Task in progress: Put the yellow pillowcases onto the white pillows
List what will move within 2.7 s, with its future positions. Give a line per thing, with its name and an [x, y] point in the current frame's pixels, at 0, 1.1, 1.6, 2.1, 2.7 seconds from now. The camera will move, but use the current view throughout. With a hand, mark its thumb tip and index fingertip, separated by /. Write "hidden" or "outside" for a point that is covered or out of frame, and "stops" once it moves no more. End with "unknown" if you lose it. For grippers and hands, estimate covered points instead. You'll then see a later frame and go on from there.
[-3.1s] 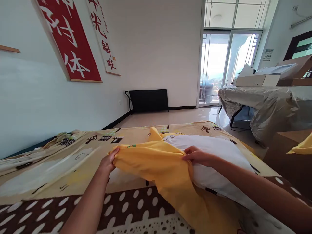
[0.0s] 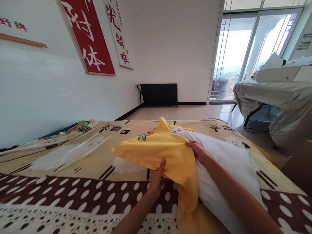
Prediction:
yellow printed pillowcase: [168, 156] [153, 130] [155, 161] [155, 162] [139, 168]
white pillow: [222, 172] [247, 146] [232, 157] [234, 161] [213, 175]
right hand: [185, 144]/[185, 146] [188, 160]/[183, 158] [208, 178]/[199, 176] [207, 193]/[200, 195] [150, 138]/[163, 139]

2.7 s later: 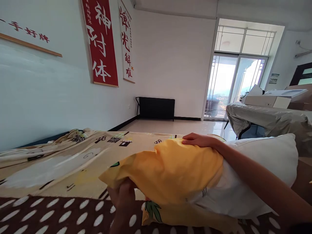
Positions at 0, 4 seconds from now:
white pillow: [246, 175] [243, 166]
right hand: [182, 145]/[189, 148] [149, 157]/[154, 160]

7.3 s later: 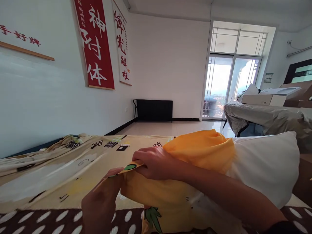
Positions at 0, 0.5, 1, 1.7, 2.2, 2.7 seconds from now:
white pillow: [256, 170] [258, 171] [261, 171] [261, 172] [250, 169] [247, 170]
right hand: [139, 167]/[139, 168] [138, 171]/[134, 174] [133, 173]/[129, 178] [134, 168]/[128, 169] [142, 148]/[134, 151] [154, 158]/[144, 162]

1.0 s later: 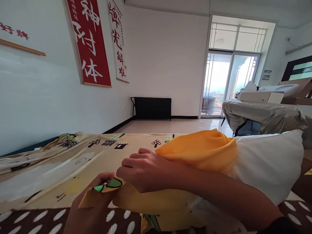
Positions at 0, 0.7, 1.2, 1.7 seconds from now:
yellow printed pillowcase: [178, 182] [171, 184] [175, 179] [177, 178]
white pillow: [261, 169] [260, 170] [250, 167] [246, 168]
right hand: [130, 173]/[126, 178] [131, 167]/[125, 168] [139, 147]/[131, 150] [152, 157]/[141, 162]

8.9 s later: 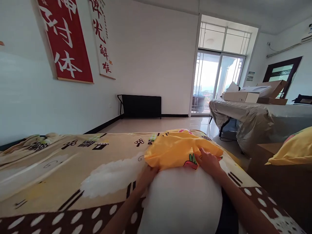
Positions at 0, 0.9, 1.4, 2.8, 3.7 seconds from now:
yellow printed pillowcase: [180, 151] [181, 157] [183, 165] [181, 168] [181, 164]
white pillow: [183, 198] [181, 175] stops
left hand: [159, 166]/[157, 161] [161, 168]/[160, 174] [171, 183]/[166, 193] [165, 163]/[165, 166] [166, 169]/[168, 169]
right hand: [196, 154]/[199, 152] [210, 164]/[205, 163] unknown

